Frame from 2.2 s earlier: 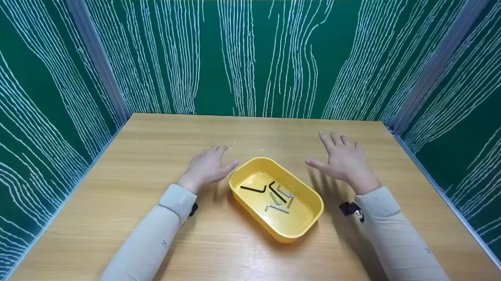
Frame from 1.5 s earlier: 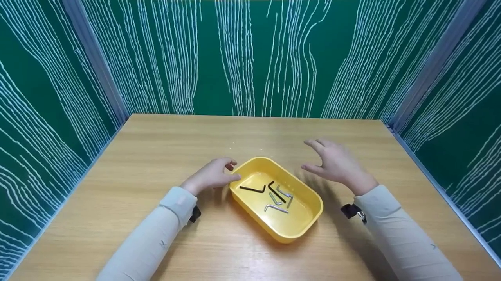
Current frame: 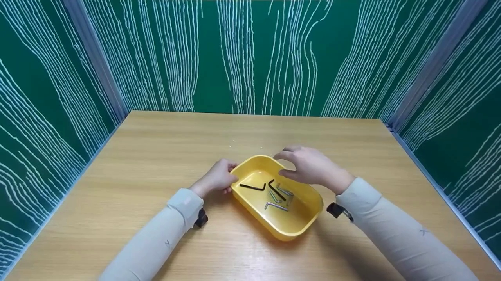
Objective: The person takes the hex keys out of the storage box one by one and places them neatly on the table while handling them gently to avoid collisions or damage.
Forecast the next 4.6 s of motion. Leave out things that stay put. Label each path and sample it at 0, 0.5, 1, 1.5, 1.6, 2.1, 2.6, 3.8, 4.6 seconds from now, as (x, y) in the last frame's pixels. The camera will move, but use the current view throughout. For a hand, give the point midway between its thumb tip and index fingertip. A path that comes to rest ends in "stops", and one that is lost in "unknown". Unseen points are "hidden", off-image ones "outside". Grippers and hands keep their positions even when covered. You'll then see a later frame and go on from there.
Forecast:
black hex key: (254, 188) (254, 188) (254, 188) (254, 188) (254, 188) (254, 188) (254, 188) (255, 184) (261, 177)
right hand: (286, 166) (276, 173) (268, 178) (266, 183) (266, 184) (268, 190) (269, 189) (268, 181) (272, 176)

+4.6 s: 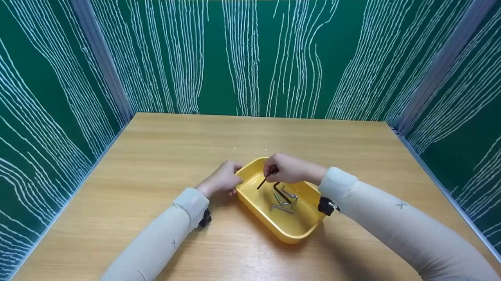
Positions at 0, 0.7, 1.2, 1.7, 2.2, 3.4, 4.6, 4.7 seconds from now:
black hex key: (265, 179) (273, 175) (280, 173) (290, 166) (300, 161) (323, 153) (353, 151) (356, 152)
right hand: (277, 178) (282, 178) (290, 175) (302, 169) (311, 163) (334, 154) (364, 152) (366, 152)

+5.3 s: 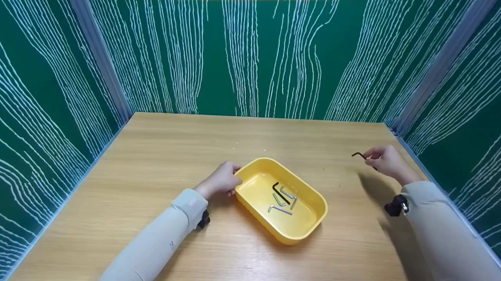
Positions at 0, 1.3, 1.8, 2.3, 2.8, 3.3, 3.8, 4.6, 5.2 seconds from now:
black hex key: (365, 158) (371, 170) (372, 170) stops
right hand: (375, 158) (380, 169) (381, 171) (379, 166) (373, 159) (362, 153) (358, 150) (343, 148) (328, 153)

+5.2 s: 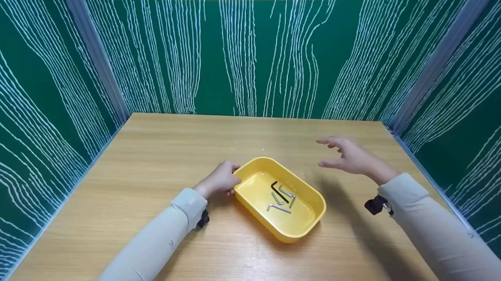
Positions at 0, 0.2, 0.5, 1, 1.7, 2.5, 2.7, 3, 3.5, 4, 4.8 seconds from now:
black hex key: (278, 194) (278, 194) (278, 194) (278, 194) (278, 194) (278, 194) (278, 194) (278, 194) (277, 192) (276, 191) (274, 181)
right hand: (326, 151) (322, 154) (316, 160) (304, 168) (293, 178) (286, 188) (285, 189) (285, 192) (285, 194) (286, 193) (285, 181)

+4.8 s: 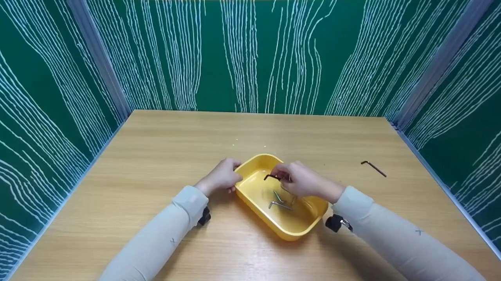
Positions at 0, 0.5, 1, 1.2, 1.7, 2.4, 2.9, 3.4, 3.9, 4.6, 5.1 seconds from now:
black hex key: (276, 178) (282, 169) (293, 161) (297, 159) (304, 157) (313, 154) (323, 153) (334, 149) (348, 148) (360, 154) (365, 158)
right hand: (287, 178) (293, 170) (303, 163) (307, 160) (314, 157) (324, 154) (333, 154) (344, 150) (358, 149) (371, 155) (376, 160)

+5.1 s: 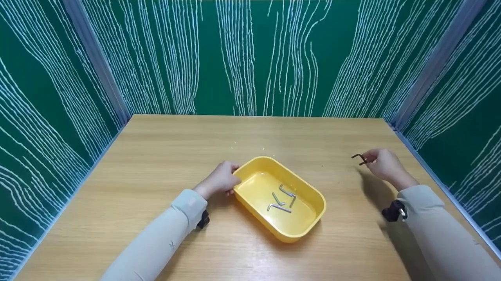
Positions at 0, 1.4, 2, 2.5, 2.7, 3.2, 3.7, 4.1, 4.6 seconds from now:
black hex key: (363, 158) (369, 171) (368, 171) (369, 171) (369, 172) (374, 177) (374, 177) (374, 177) hidden
right hand: (374, 160) (382, 171) (381, 170) (381, 169) (381, 169) (378, 165) (370, 161) (366, 158) (357, 157)

